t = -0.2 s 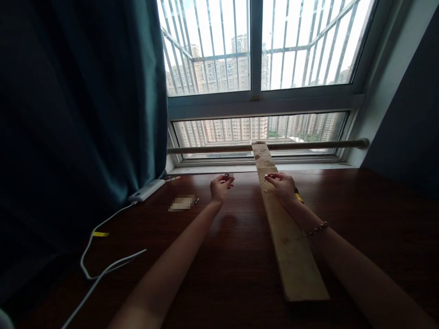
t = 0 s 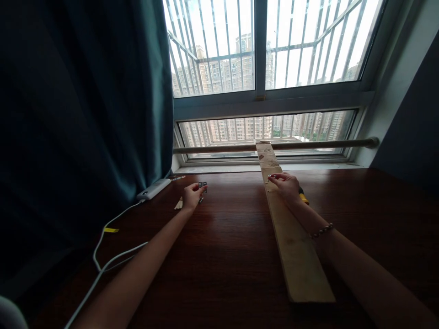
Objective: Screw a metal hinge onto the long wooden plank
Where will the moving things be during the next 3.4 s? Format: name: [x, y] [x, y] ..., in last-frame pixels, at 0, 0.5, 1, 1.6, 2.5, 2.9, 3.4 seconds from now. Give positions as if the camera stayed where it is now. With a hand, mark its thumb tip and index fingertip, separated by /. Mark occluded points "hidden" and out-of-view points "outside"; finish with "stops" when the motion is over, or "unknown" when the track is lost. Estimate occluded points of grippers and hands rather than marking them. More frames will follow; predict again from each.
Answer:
small metal hinge: [202, 185] [186, 199] [187, 199] [186, 200] [186, 199] [185, 200] hidden
left hand: [208, 186]/[204, 188] [187, 199]/[188, 198] [190, 199]/[190, 202] [189, 200]/[189, 201] [187, 200]/[186, 200] [188, 200]/[185, 200] [204, 191]/[203, 190]

